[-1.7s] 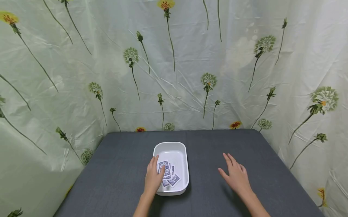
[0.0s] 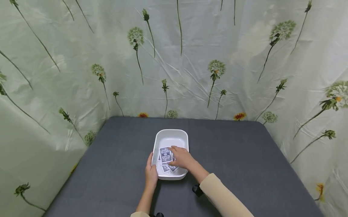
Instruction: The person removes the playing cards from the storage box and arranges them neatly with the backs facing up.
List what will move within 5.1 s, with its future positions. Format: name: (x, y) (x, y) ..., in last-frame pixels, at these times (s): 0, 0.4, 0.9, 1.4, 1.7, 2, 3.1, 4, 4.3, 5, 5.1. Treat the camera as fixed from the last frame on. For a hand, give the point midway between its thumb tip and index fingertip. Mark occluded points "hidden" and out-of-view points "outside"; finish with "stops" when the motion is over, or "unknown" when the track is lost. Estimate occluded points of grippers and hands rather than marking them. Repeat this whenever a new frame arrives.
blue-backed playing card: (166, 155) (165, 156) (165, 157) (166, 160) (166, 159) (166, 161) (165, 162) (166, 163) (171, 153) (202, 159) (204, 162)
right hand: (167, 157) (161, 161) (162, 163) (165, 163) (165, 165) (165, 166) (162, 165) (162, 165) (165, 157) (198, 159) (199, 163)

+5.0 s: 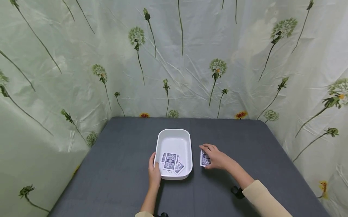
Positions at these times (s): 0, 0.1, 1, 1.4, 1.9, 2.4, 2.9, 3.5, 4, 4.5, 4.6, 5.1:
blue-backed playing card: (205, 158) (207, 161) (205, 169) stops
blue-backed playing card: (170, 161) (170, 161) (170, 161) (170, 161) (170, 161) (169, 163) (169, 164) (169, 164) (170, 164) (171, 164) (171, 165) (186, 151)
right hand: (201, 158) (202, 162) (201, 170) (195, 156) (169, 155) (166, 168) (167, 168) (167, 168) (166, 166) (166, 167) (166, 166) (181, 154)

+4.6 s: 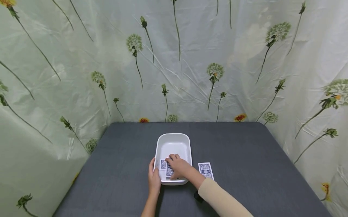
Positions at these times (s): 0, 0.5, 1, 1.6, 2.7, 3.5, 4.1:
blue-backed playing card: (171, 169) (185, 155) (215, 161) (220, 171) stops
right hand: (166, 171) (180, 158) (213, 162) (218, 173) (180, 153) (164, 170) (166, 166)

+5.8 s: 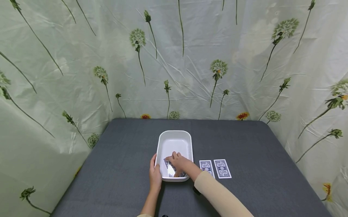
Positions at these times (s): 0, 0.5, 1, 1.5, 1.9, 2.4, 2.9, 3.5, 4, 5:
blue-backed playing card: (172, 168) (175, 167) (176, 165) (194, 155) (229, 160) (237, 167) stops
right hand: (168, 171) (169, 171) (171, 165) (189, 155) (225, 162) (235, 168) (236, 169) (215, 157) (178, 161) (169, 167)

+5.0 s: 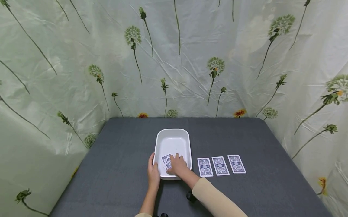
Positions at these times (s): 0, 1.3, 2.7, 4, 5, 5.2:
blue-backed playing card: (172, 166) (174, 165) (184, 154) (249, 163) (253, 163) (253, 163)
right hand: (167, 166) (171, 165) (178, 156) (249, 164) (243, 158) (225, 152)

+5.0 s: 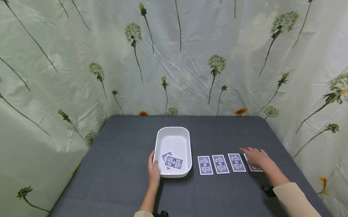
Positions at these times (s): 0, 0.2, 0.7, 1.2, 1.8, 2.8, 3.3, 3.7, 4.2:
blue-backed playing card: (173, 162) (173, 162) (173, 162) (172, 162) (171, 164) (172, 165) (170, 166) (172, 159) (207, 150)
right hand: (243, 157) (225, 151) (179, 158) (171, 162) (168, 165) (169, 165) (168, 169) (167, 162) (202, 154)

